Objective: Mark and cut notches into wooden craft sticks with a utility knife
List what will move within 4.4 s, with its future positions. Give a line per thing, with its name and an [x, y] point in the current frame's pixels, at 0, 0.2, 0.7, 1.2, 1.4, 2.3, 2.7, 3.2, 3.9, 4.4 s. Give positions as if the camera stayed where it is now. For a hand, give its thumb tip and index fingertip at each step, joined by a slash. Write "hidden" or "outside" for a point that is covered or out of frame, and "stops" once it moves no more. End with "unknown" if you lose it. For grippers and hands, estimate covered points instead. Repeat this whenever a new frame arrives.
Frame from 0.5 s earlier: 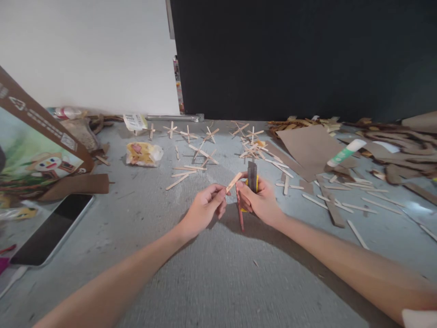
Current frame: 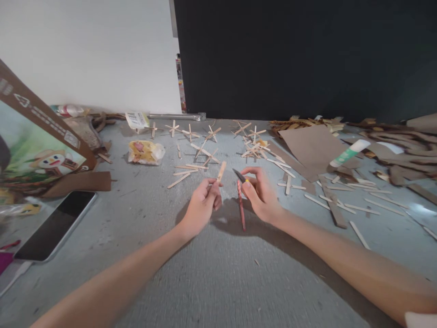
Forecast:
yellow and black utility knife: [248, 185] [240, 187] [238, 190] stops
left hand: [222, 181]/[220, 188] [218, 179]/[216, 187] [217, 179]/[215, 187] [216, 179]/[215, 188] [215, 178]/[216, 190] [222, 184]/[221, 196] [222, 188]/[222, 195] [221, 184]/[221, 197] [221, 186]/[220, 196] [222, 185]/[221, 190]
right hand: [241, 183]/[239, 177] [237, 188]/[231, 185] stops

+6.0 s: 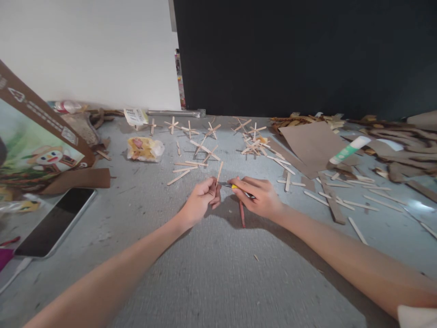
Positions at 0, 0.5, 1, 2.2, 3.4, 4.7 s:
left hand: [219, 197]/[215, 194] [220, 198]/[211, 195] [225, 184]/[222, 196] [219, 181]/[221, 191] stops

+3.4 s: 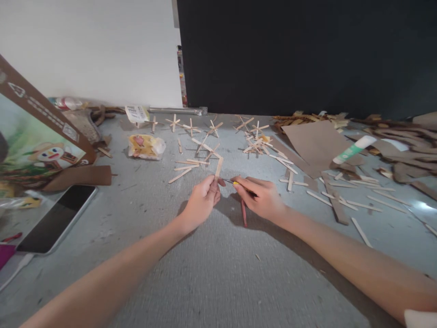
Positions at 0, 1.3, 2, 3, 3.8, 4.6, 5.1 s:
yellow and black utility knife: [242, 188] [241, 188] [241, 185] [229, 176] [224, 176] [220, 177] [233, 175]
wooden craft stick: [218, 170] [218, 170] [217, 172] [213, 178] hidden hidden [217, 180]
left hand: [222, 178]/[223, 189] [222, 178]/[223, 188] [213, 181]/[211, 182] [214, 188]/[207, 190] [209, 187]/[207, 185] [209, 188]/[208, 182] [213, 189]/[219, 177]
right hand: [237, 187]/[230, 186] [237, 187]/[230, 186] [233, 182]/[238, 196] [225, 176]/[234, 185] [225, 176]/[229, 179] [221, 176]/[221, 174] [228, 177]/[245, 181]

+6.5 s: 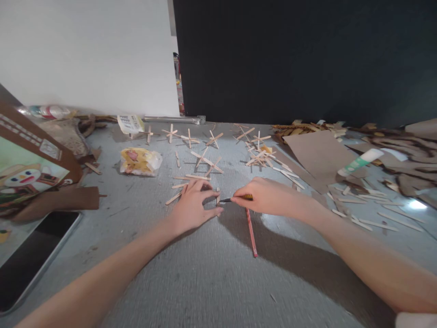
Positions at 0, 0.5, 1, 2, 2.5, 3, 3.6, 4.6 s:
yellow and black utility knife: [242, 198] [224, 200] [223, 200] [232, 209] [233, 210] [233, 210] [232, 209] [256, 211]
wooden craft stick: [218, 197] [218, 197] [220, 195] [227, 208] stops
left hand: [222, 209]/[220, 198] [222, 211]/[219, 200] [221, 209]/[215, 199] [233, 227]/[230, 210] [229, 230]/[229, 211] [224, 228]/[227, 210] [226, 231]/[226, 211] [234, 227]/[226, 209]
right hand: [234, 199]/[251, 210] [242, 202]/[239, 204] [239, 204]/[234, 204] [246, 208]/[244, 211] [246, 216]/[249, 220] unknown

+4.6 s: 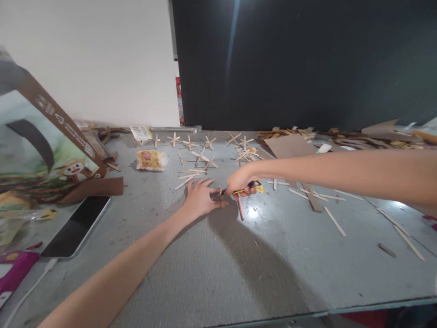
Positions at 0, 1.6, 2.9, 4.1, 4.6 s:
yellow and black utility knife: [242, 190] hidden [258, 195] [250, 208] [250, 207]
wooden craft stick: [221, 194] hidden [224, 193] [233, 188] [233, 187]
left hand: [228, 205]/[222, 194] [228, 207]/[222, 196] [213, 196]/[214, 199] [237, 199]/[236, 198] [237, 199]/[235, 195]

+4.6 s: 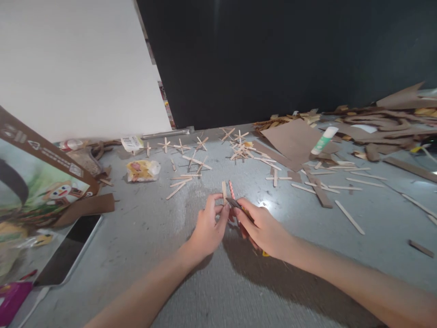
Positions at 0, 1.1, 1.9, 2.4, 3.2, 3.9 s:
left hand: [229, 206]/[228, 200] [229, 207]/[226, 201] [228, 207]/[228, 200] [228, 210]/[229, 201] [228, 201]/[229, 208] [230, 198]/[227, 211]

